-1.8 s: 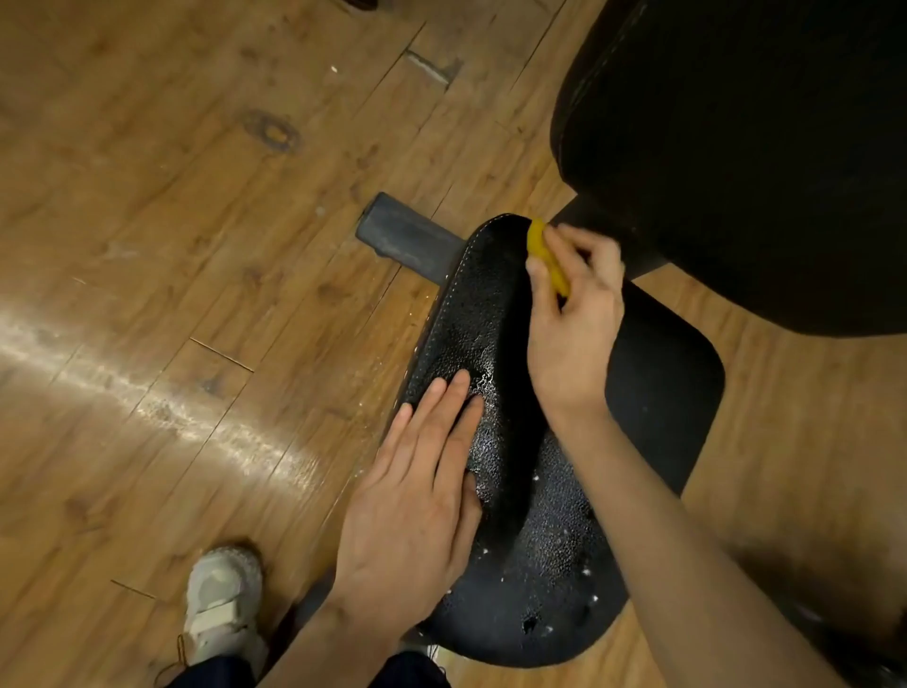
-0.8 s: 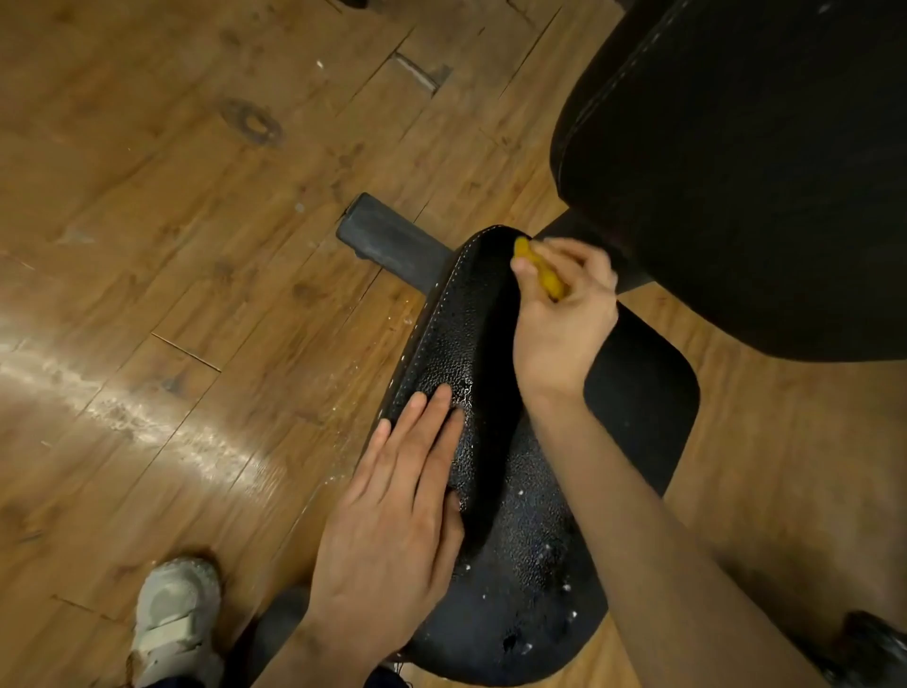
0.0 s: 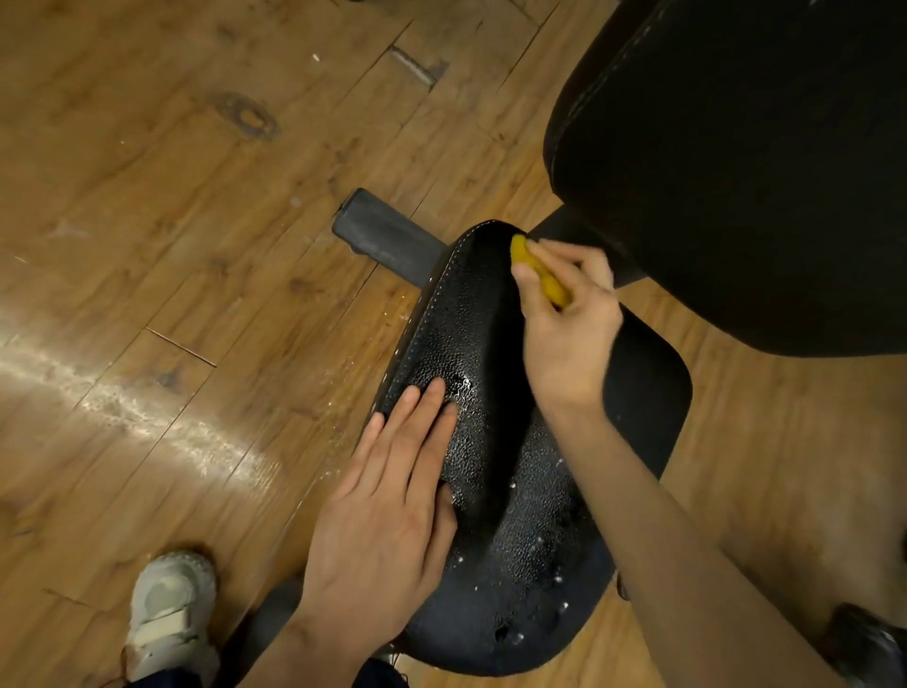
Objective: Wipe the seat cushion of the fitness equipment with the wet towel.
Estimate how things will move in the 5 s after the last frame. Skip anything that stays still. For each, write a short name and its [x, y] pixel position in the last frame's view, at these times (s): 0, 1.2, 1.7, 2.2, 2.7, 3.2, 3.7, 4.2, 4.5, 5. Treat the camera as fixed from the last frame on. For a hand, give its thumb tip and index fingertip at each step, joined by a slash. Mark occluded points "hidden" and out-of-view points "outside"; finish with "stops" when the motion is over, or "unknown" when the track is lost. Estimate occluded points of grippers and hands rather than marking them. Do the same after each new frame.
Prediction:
yellow towel: [539, 271] [437, 305] [460, 214] [429, 262] [400, 319] [430, 230] [429, 254] [362, 401] [339, 442] [354, 419]
left hand: [443, 484]/[446, 405] [415, 500]/[398, 417] [414, 493]/[385, 414] [415, 493]/[390, 411] [415, 491]/[386, 414] [416, 493]/[387, 413] [415, 496]/[384, 414] [381, 533]/[333, 457] stops
right hand: [522, 264]/[533, 244] [424, 317]/[416, 285] [437, 213]/[456, 236] [392, 256]/[423, 258] [363, 332]/[379, 323] [403, 240]/[429, 240] [404, 248]/[426, 266] [324, 414]/[351, 409] [301, 437]/[336, 440] [347, 416]/[336, 391]

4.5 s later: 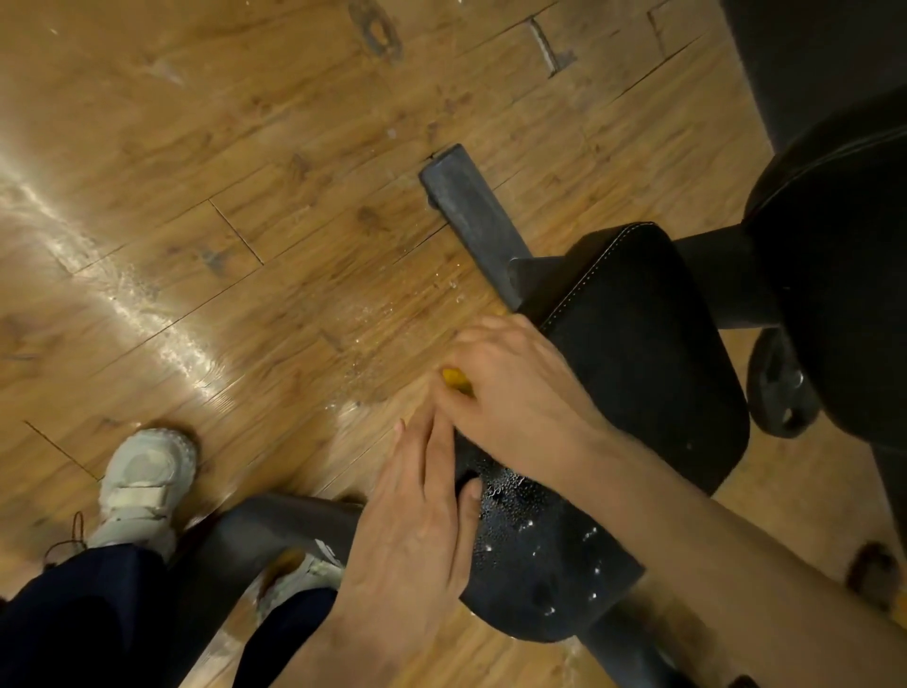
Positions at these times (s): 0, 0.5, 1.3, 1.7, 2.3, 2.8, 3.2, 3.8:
yellow towel: [455, 377] [480, 361] [547, 309] [548, 370] [598, 492] [655, 461] [679, 432] [635, 507]
left hand: [477, 472]/[449, 390] [479, 472]/[449, 388] [480, 476]/[461, 388] [478, 472]/[490, 394] [478, 473]/[489, 396] [526, 516]/[560, 445] [528, 519]/[550, 450] [521, 517]/[550, 449]
right hand: [428, 360]/[447, 375] [480, 355]/[468, 329] [535, 318]/[531, 282] [539, 377]/[552, 334] [576, 498]/[597, 454] [642, 466]/[661, 434] [666, 429]/[685, 406] [631, 508]/[639, 476]

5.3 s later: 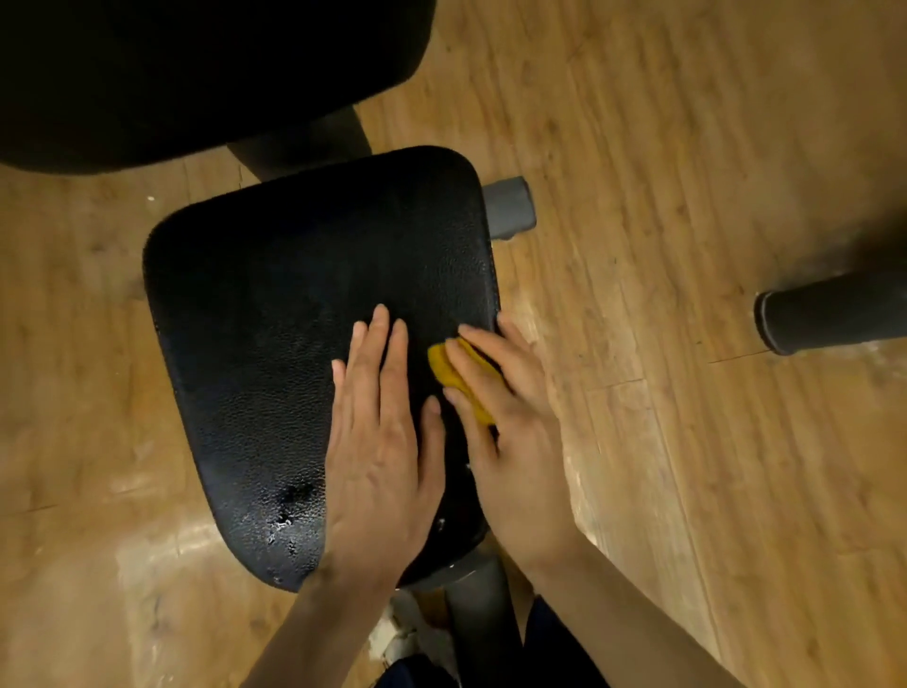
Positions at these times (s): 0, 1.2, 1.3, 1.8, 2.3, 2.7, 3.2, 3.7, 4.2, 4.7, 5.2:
yellow towel: [459, 374] [511, 216] [502, 201] [483, 174] [486, 182] [510, 242] [521, 329] [541, 448] [508, 468] [493, 373] [453, 451]
left hand: [425, 391]/[395, 321] [430, 388]/[395, 316] [429, 387]/[392, 316] [431, 385]/[395, 320] [430, 383]/[398, 317] [426, 383]/[399, 317] [422, 385]/[397, 321] [423, 386]/[394, 320] [368, 511]/[361, 436] stops
right hand: [453, 389]/[450, 340] [498, 210]/[506, 161] [492, 184]/[490, 146] [469, 154]/[449, 165] [478, 160]/[460, 157] [501, 246]/[488, 225] [514, 326]/[503, 296] [526, 446]/[528, 397] [489, 458]/[507, 407] [476, 390]/[483, 346] [441, 479]/[445, 430]

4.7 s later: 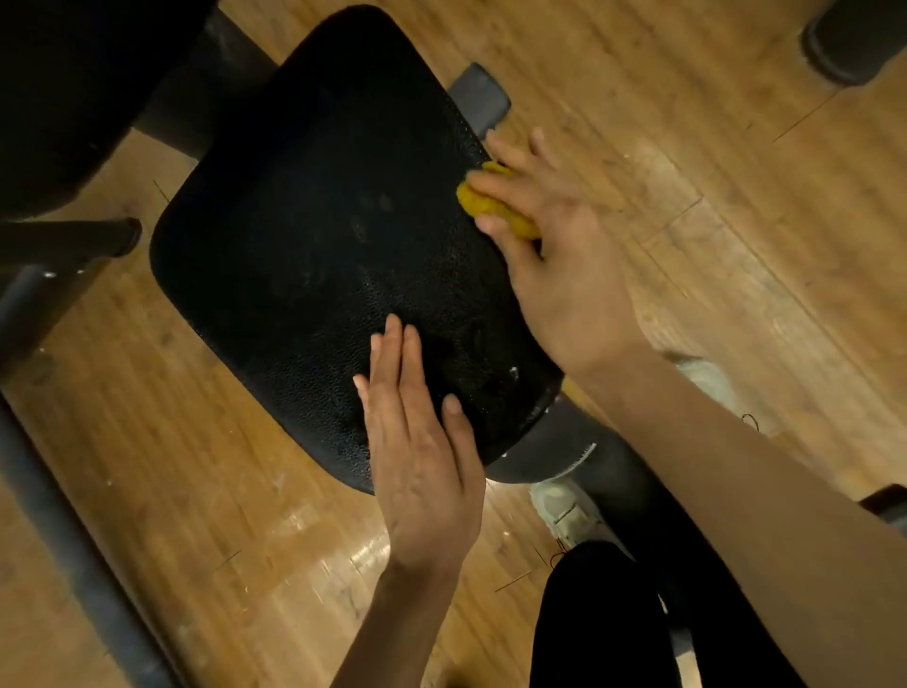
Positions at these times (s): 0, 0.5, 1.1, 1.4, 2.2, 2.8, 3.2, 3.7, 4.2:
yellow towel: [497, 201] [495, 301] [520, 301] [564, 346] [535, 342] [502, 333] [459, 354] [400, 357] [447, 317]
left hand: [437, 389]/[401, 330] [437, 391]/[403, 333] [435, 392]/[399, 337] [442, 411]/[428, 338] [435, 420]/[437, 354] [366, 401]/[365, 335] [364, 401]/[365, 335] [359, 402]/[358, 335] [354, 418]/[338, 340]
right hand: [488, 226]/[474, 179] [497, 333]/[477, 284] [517, 313]/[512, 255] [550, 345]/[566, 289] [513, 347]/[540, 293] [455, 349]/[481, 293] [423, 386]/[425, 330] [375, 392]/[374, 338] [439, 342]/[434, 282]

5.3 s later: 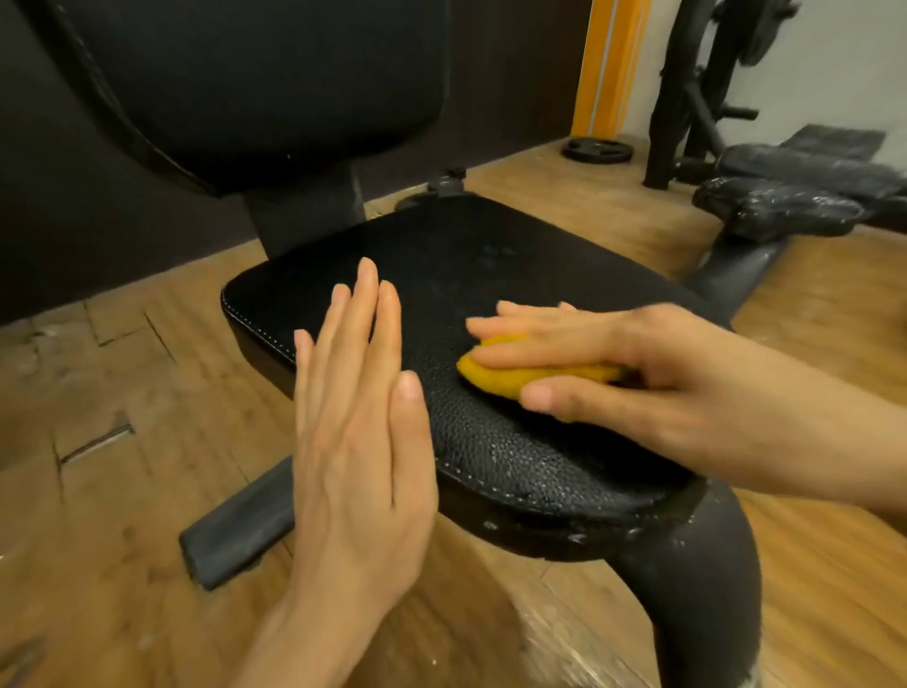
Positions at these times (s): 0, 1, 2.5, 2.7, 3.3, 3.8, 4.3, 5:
yellow towel: [527, 367] [632, 427] [397, 420] [545, 493] [465, 454] [482, 458] [669, 493] [574, 506]
left hand: [403, 363]/[387, 277] [316, 384]/[297, 300] [299, 385]/[256, 320] [301, 383]/[260, 321] [344, 394]/[346, 322] [345, 395]/[345, 329] [424, 449]/[451, 373] [451, 455]/[449, 367]
right hand: [516, 391]/[458, 343] [624, 456]/[550, 381] [394, 479]/[362, 433] [596, 553]/[487, 507] [449, 498]/[407, 466] [451, 518]/[400, 481] [630, 511]/[593, 482] [510, 563]/[474, 516]

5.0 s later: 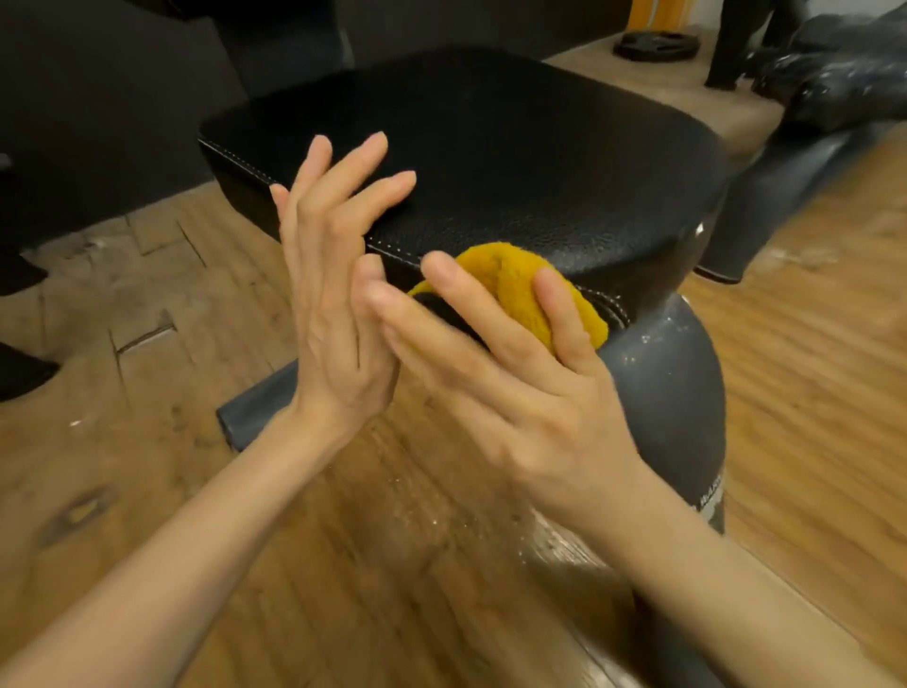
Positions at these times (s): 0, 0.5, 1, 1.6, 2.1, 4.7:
yellow towel: [510, 294] [641, 291] [712, 232] [643, 254] [647, 235] [656, 81]
left hand: [380, 225]/[400, 169] [381, 229]/[385, 158] [514, 221]/[507, 124] [519, 227]/[508, 127] [507, 241]/[509, 125] unknown
right hand: [448, 351]/[407, 291] [612, 312]/[606, 246] [706, 231]/[759, 182] [617, 254]/[682, 176] [641, 213]/[686, 131] [648, 57]/[626, 53]

